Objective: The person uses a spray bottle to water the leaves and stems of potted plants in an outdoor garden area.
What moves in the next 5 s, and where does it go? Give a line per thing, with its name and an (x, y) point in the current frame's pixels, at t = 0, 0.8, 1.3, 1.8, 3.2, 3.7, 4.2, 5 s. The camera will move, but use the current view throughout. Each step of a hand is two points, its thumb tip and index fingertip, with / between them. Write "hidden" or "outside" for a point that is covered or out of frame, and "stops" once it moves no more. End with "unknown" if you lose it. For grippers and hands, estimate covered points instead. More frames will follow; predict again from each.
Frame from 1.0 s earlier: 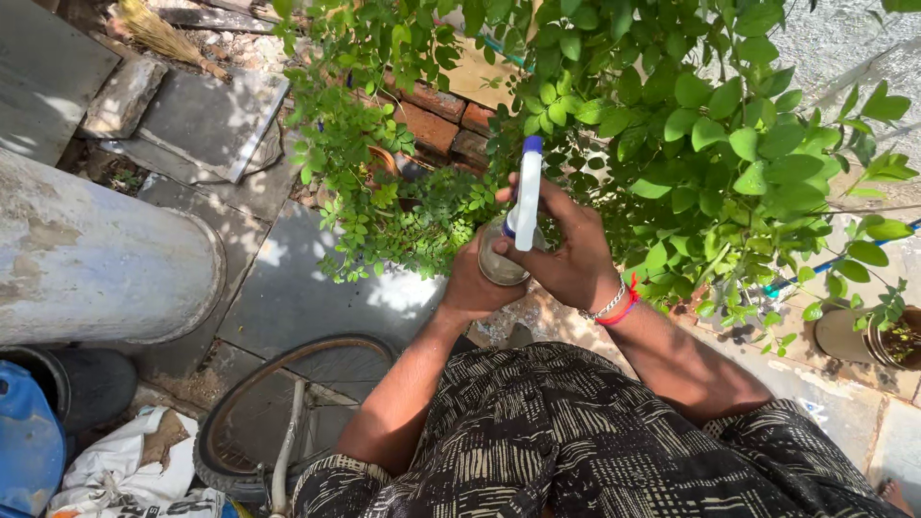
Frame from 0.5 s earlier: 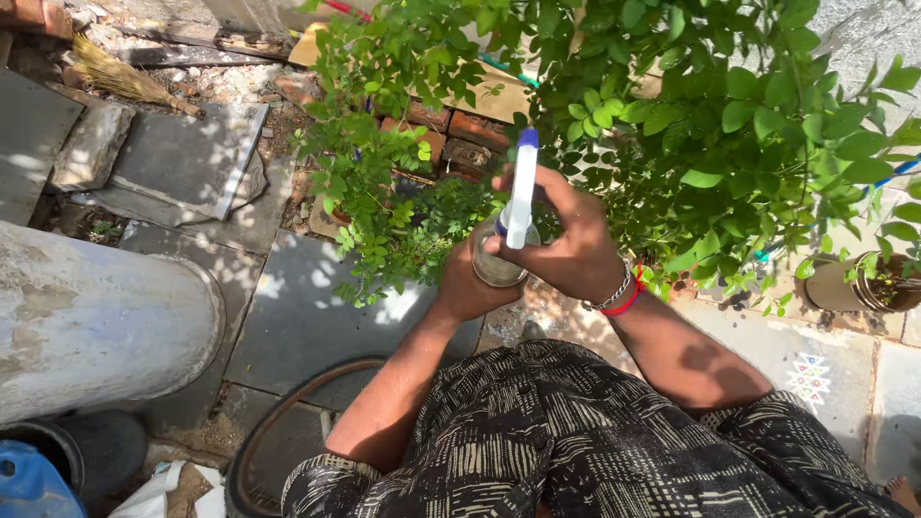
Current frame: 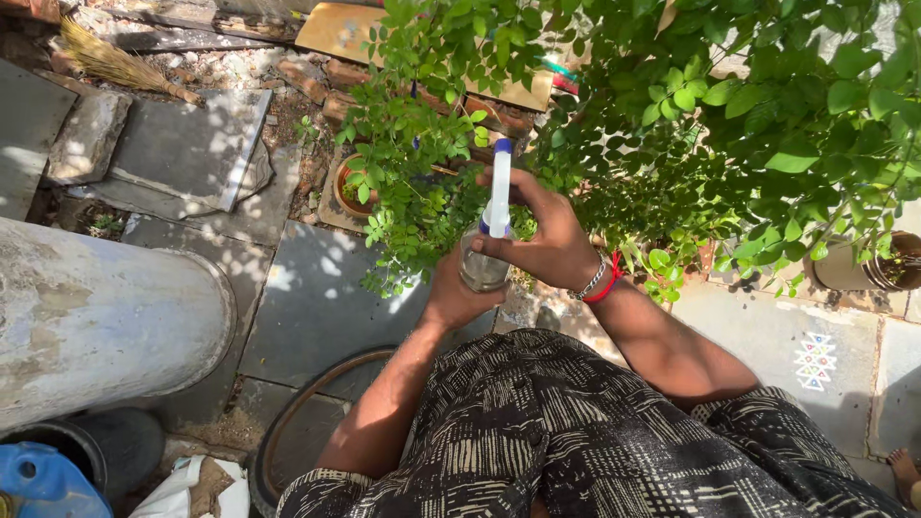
clear spray bottle with white and blue nozzle: (488, 245) (440, 320) (439, 373) (443, 383) (479, 364) (531, 355) (509, 388) (481, 419)
left hand: (506, 286)/(495, 241) (464, 351)/(445, 311) (460, 400)/(448, 371) (464, 408)/(454, 378) (498, 386)/(478, 349) (551, 387)/(531, 348) (532, 415)/(511, 370) (503, 445)/(491, 417)
right hand: (477, 248)/(487, 176) (423, 326)/(432, 285) (422, 382)/(434, 326) (424, 390)/(437, 335) (473, 368)/(475, 328) (526, 357)/(522, 322) (498, 395)/(497, 353) (469, 410)/(472, 376)

